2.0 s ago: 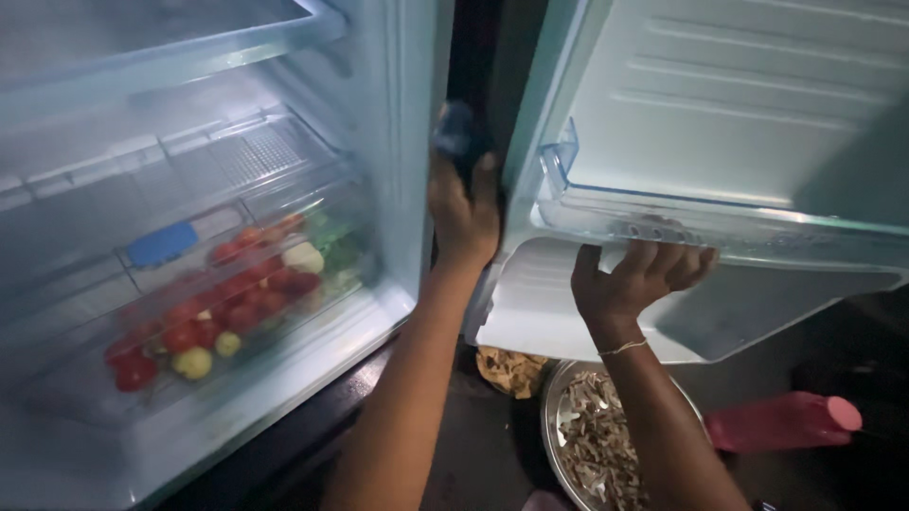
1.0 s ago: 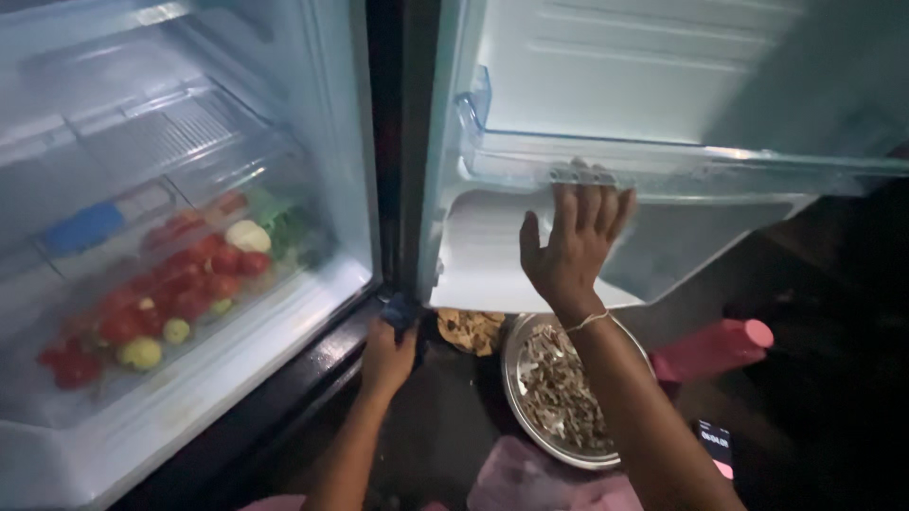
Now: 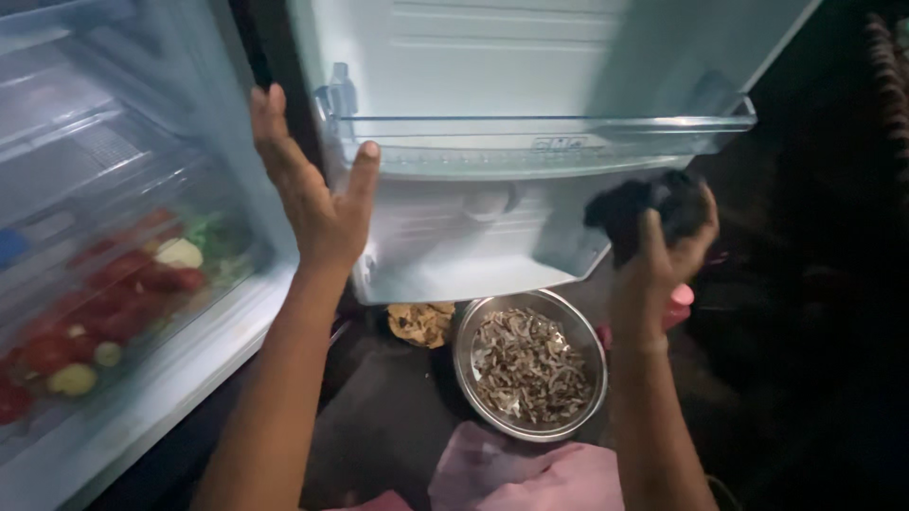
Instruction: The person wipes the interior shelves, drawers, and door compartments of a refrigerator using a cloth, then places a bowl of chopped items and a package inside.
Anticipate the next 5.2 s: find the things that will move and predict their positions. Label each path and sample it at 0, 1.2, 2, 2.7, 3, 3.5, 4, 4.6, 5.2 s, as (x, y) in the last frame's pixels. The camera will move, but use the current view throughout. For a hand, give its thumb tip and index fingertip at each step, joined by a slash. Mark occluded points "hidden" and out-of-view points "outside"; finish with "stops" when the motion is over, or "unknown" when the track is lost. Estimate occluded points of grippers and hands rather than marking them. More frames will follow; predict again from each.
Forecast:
dark blue cloth: (642, 210) (470, 315) (587, 231) (442, 154) (476, 145) (598, 119) (624, 122) (498, 166) (577, 134)
refrigerator door: (533, 121) (533, 121) (533, 121) (521, 117) (521, 110) (502, 109) (503, 109) (508, 104) (509, 112)
left hand: (373, 155)/(286, 107) (439, 304)/(444, 287) (402, 238)/(377, 200) (353, 159)/(301, 110) (348, 162)/(297, 104) (340, 156)/(290, 98) (337, 160)/(292, 101) (335, 162)/(292, 107) (333, 159)/(298, 101)
right hand: (650, 218)/(683, 190) (509, 304)/(512, 299) (578, 240)/(589, 225) (343, 177)/(360, 132) (392, 170)/(418, 113) (578, 141)/(591, 123) (612, 132)/(625, 116) (403, 150)/(421, 118) (540, 157)/(543, 132)

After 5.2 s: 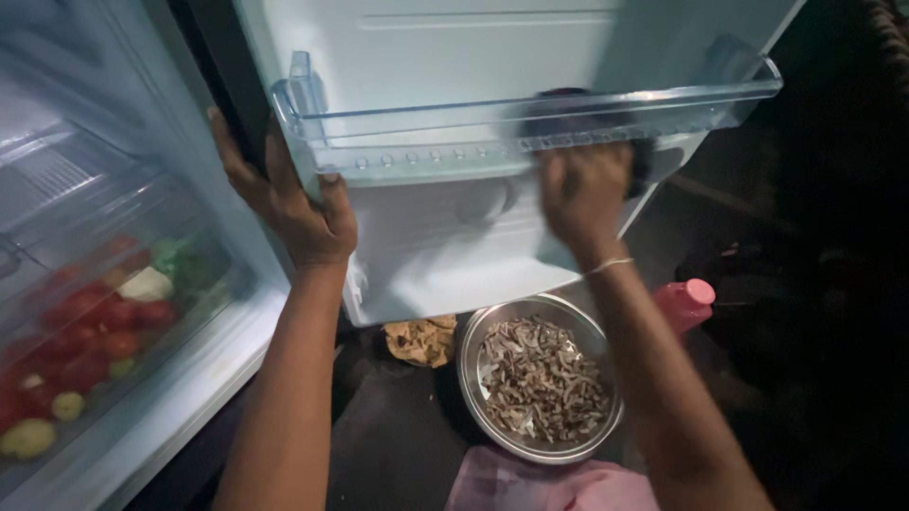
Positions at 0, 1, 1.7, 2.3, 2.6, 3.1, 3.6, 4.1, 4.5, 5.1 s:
dark blue cloth: (589, 125) (444, 165) (632, 128) (633, 179) (689, 161) (610, 236) (604, 232) (673, 103) (534, 144) (577, 138)
refrigerator door: (511, 106) (516, 97) (509, 99) (511, 100) (510, 106) (515, 107) (505, 107) (510, 123) (492, 121) (514, 113)
left hand: (322, 174)/(277, 111) (310, 164)/(264, 117) (321, 177)/(273, 109) (328, 185)/(271, 112) (331, 190)/(274, 117) (329, 188)/(273, 115) (318, 184)/(268, 116) (313, 193)/(270, 132) (302, 197)/(263, 137) (313, 192)/(256, 140)
right hand: (549, 153)/(551, 126) (323, 194)/(337, 150) (577, 159)/(616, 116) (684, 119)/(692, 104) (667, 166)/(686, 157) (598, 224)/(631, 226) (592, 238)/(618, 219) (721, 67)/(718, 91) (544, 49)/(569, 130) (301, 120)/(367, 148)

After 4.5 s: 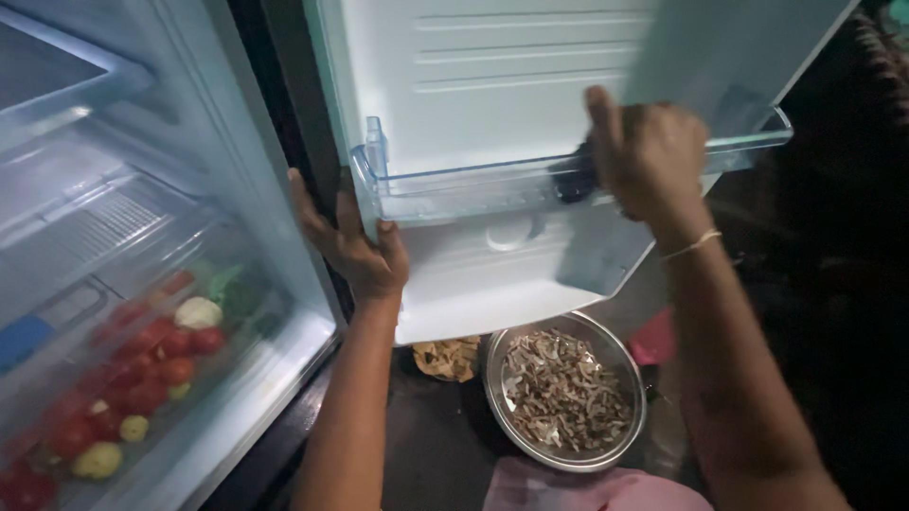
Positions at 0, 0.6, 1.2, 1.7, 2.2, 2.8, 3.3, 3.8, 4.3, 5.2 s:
dark blue cloth: (578, 173) (615, 167) (650, 161) (581, 164) (606, 173) (637, 185) (752, 103) (638, 147) (422, 168) (675, 167)
refrigerator door: (540, 153) (559, 146) (546, 154) (540, 157) (544, 158) (554, 154) (555, 152) (548, 155) (536, 159) (541, 165)
left hand: (384, 222)/(346, 171) (389, 218)/(340, 173) (387, 224)/(342, 166) (380, 225)/(344, 172) (390, 200)/(336, 176) (384, 225)/(341, 168) (384, 228)/(346, 168) (383, 231)/(347, 174) (380, 237)/(342, 180) (375, 241)/(340, 178)
right hand: (590, 95)/(607, 161) (398, 162)/(442, 182) (679, 116)/(670, 140) (617, 106)/(612, 152) (335, 162)/(380, 180) (631, 126)/(640, 144) (748, 30)/(757, 3) (668, 133)/(653, 118) (414, 182)/(402, 150) (652, 143)/(633, 149)

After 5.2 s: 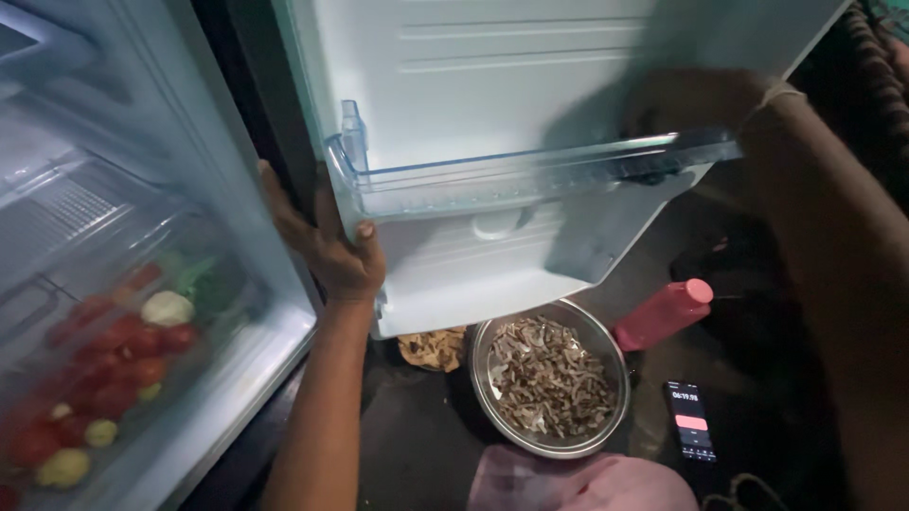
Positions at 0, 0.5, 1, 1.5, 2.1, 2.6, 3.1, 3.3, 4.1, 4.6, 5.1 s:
dark blue cloth: (660, 153) (471, 188) (540, 170) (622, 131) (364, 171) (585, 138) (616, 106) (625, 96) (667, 53) outside outside
refrigerator door: (533, 149) (535, 145) (535, 142) (532, 147) (535, 145) (536, 148) (527, 134) (529, 137) (541, 125) (553, 125) (551, 123)
left hand: (362, 229)/(322, 163) (361, 228)/(325, 165) (361, 233)/(320, 166) (357, 233)/(319, 170) (356, 234)/(316, 171) (357, 232)/(315, 166) (350, 225)/(309, 161) (348, 222)/(311, 161) (320, 199)/(289, 166) (373, 33)/outside (341, 35)/outside
right hand: (639, 129)/(620, 135) (446, 153)/(451, 152) (555, 142)/(532, 137) (643, 92)/(628, 78) (349, 151)/(388, 144) (605, 114)/(609, 127) (741, 11)/(744, 14) outside (709, 32)/(692, 26) outside outside

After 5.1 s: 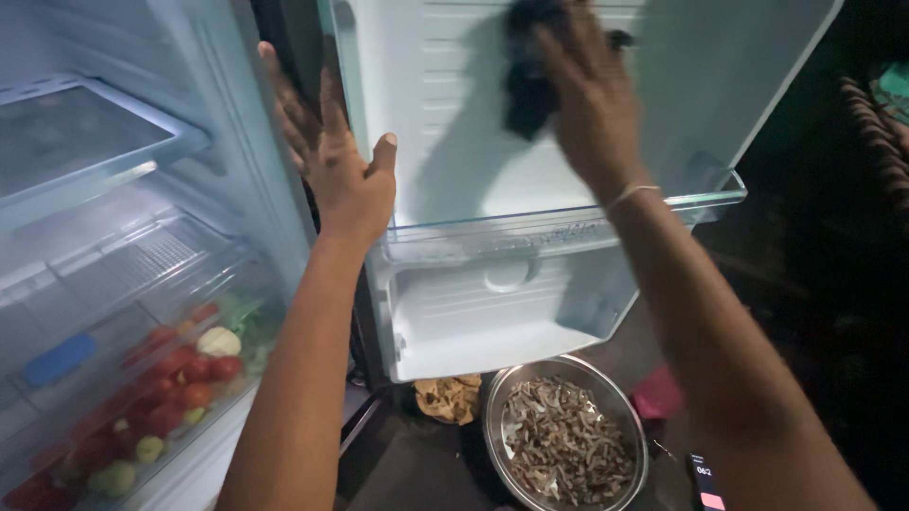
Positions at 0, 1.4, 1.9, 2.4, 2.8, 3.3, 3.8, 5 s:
dark blue cloth: (537, 68) hidden (455, 19) (422, 119) (541, 85) (590, 97) (401, 174) (789, 324)
refrigerator door: (547, 202) (542, 207) (536, 210) (536, 208) (537, 215) (533, 213) (543, 207) (523, 200)
left hand: (389, 137)/(324, 60) (387, 148)/(334, 54) (384, 133)/(320, 67) (371, 132)/(316, 79) (384, 135)/(319, 76) (384, 133)/(322, 82) (381, 135)/(314, 81) (414, 248)/(379, 232)

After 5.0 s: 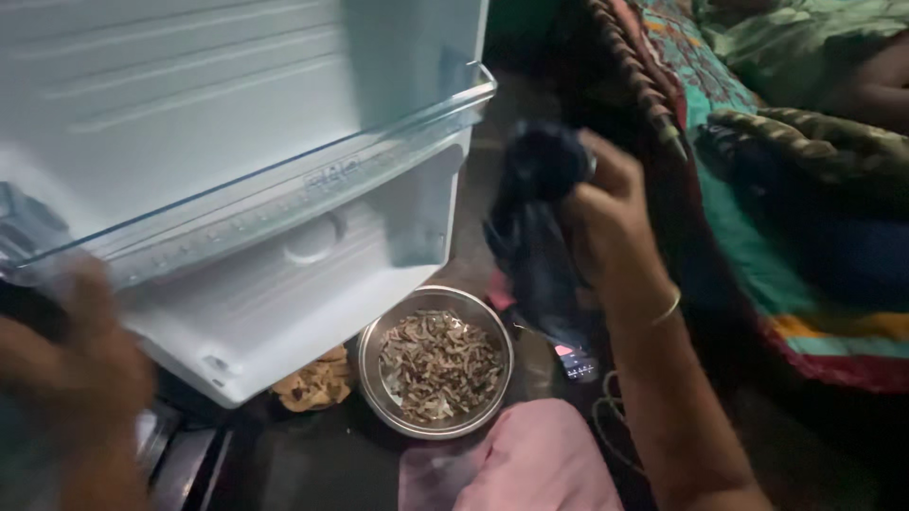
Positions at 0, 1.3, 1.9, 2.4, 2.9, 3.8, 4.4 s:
dark blue cloth: (540, 227) (323, 460) (305, 427) (237, 236) (245, 222) (311, 268) (525, 359)
pink water bottle: (500, 290) (526, 276) (583, 258) (531, 83) (410, 44) (449, 80) (449, 80)
refrigerator door: (284, 156) (304, 161) (304, 161) (304, 161) (308, 155) (304, 167) (304, 167)
left hand: (86, 272)/(34, 263) (333, 464)/(307, 441) (310, 442)/(279, 419) (231, 270)/(186, 227) (214, 236)/(223, 215) (325, 296)/(296, 248) (478, 335)/(487, 303)
right hand: (565, 195)/(545, 158) (513, 285)/(548, 257) (577, 266)/(597, 235) outside outside (445, 249)/(437, 174) (576, 316)/(568, 305)

